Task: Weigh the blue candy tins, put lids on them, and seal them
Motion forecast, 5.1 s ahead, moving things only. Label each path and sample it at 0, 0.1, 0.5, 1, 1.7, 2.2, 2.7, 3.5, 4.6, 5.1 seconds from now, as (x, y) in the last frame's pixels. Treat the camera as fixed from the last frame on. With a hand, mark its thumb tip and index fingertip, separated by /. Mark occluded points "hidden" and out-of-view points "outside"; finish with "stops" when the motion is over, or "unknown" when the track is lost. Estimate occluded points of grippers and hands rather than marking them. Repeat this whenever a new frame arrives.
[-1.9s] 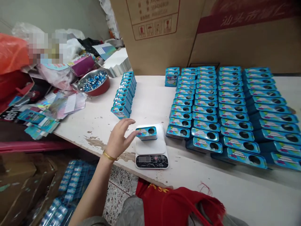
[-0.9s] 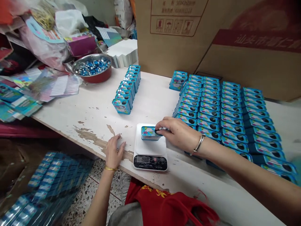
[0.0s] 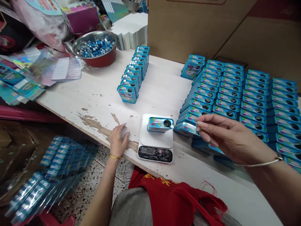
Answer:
blue candy tin: (160, 124) (160, 124) (160, 124) (160, 124) (167, 82) (188, 66) (192, 68) stops
blue candy tin: (127, 94) (127, 94) (127, 94) (127, 94) (127, 94) (127, 94) (127, 92) (160, 120) stops
left hand: (129, 132)/(127, 126) (129, 132)/(127, 125) (128, 132)/(127, 125) (128, 132)/(127, 126) (166, 87)/(170, 80) (184, 66)/(189, 57) (130, 97)/(129, 98) (141, 116)/(138, 114) unknown
right hand: (199, 124)/(195, 122) (199, 134)/(195, 133) (184, 128)/(180, 128) (173, 126)/(171, 128) unknown

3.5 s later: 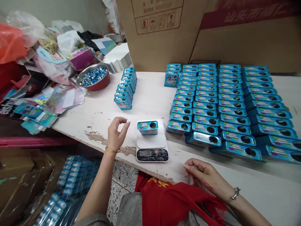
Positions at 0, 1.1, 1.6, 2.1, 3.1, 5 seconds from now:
right hand: (184, 165)/(186, 173) outside outside outside (156, 125)/(150, 126) unknown

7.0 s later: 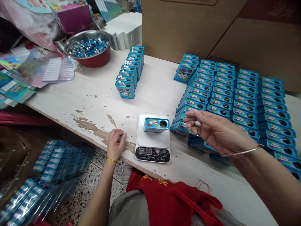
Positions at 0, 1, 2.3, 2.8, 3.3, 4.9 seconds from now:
blue candy tin: (157, 125) (157, 125) (160, 131) (157, 127) (160, 128) (162, 93)
handful of white candies: (197, 124) (174, 149) (178, 141) (187, 144) (191, 157) hidden
left hand: (125, 134)/(126, 135) (143, 136)/(133, 117) (149, 133)/(160, 128) (159, 134)/(154, 125) (144, 131)/(142, 112) (162, 98)/(166, 90)
right hand: (192, 113)/(186, 116) (173, 140)/(169, 145) (178, 134)/(175, 137) (186, 134)/(177, 135) (191, 151)/(181, 146) (182, 150)/(177, 158)

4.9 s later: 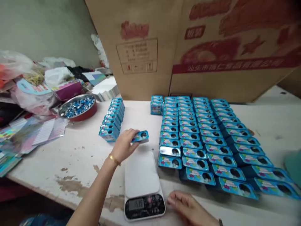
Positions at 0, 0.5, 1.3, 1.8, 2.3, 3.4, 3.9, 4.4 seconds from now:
blue candy tin: (140, 137) (155, 111) (159, 112) stops
blue candy tin: (108, 134) (108, 134) (138, 163) (141, 167) stops
handful of white candies: hidden hidden (189, 214) outside (179, 202) hidden hidden hidden
left hand: (141, 141)/(142, 134) (153, 112)/(154, 106) (138, 165)/(134, 165) (129, 171)/(124, 161) (120, 183)/(119, 179) unknown

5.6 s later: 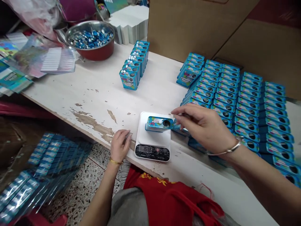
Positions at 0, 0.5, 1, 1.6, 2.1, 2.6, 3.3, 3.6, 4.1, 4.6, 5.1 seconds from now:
handful of white candies: hidden (187, 128) (170, 144) (174, 140) (182, 145) (186, 162) (188, 160) (192, 161) (192, 165) hidden hidden
left hand: (131, 136)/(131, 131) (131, 136)/(131, 131) (160, 132)/(160, 115) (157, 131)/(166, 127) (160, 130)/(157, 115) (186, 169)/(185, 165) (180, 131)/(184, 130) (165, 121)/(168, 117) (141, 117)/(141, 115) (142, 119)/(145, 117) (139, 121)/(142, 118)
right hand: (175, 117)/(171, 118) (187, 124)/(182, 123) (172, 130)/(166, 135) (174, 129)/(173, 132) (181, 136)/(176, 136) (184, 154)/(180, 151) (188, 151)/(182, 149) (192, 154)/(185, 148) (192, 157)/(183, 153) (184, 132)/(171, 130) (177, 115)/(165, 117)

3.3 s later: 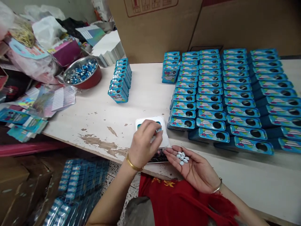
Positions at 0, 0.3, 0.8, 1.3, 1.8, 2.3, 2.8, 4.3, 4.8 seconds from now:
blue candy tin: (150, 127) (150, 127) (150, 127) (150, 127) (150, 127) (150, 127) (150, 127) (159, 81) (165, 76)
handful of white candies: (182, 158) (188, 158) (189, 162) hidden hidden hidden hidden hidden hidden
left hand: (162, 134)/(165, 131) (147, 128)/(149, 123) (128, 130)/(129, 127) (131, 131)/(132, 128) (130, 132)/(132, 129) (155, 139)/(153, 126) (123, 135)/(125, 131) (156, 84)/(159, 77) (130, 88)/(125, 82)
right hand: (181, 149)/(175, 148) (186, 151)/(179, 147) (186, 154)/(180, 152) (163, 134)/(157, 134) (152, 122)/(148, 124) (170, 121)/(163, 123) (166, 123)/(161, 126) unknown

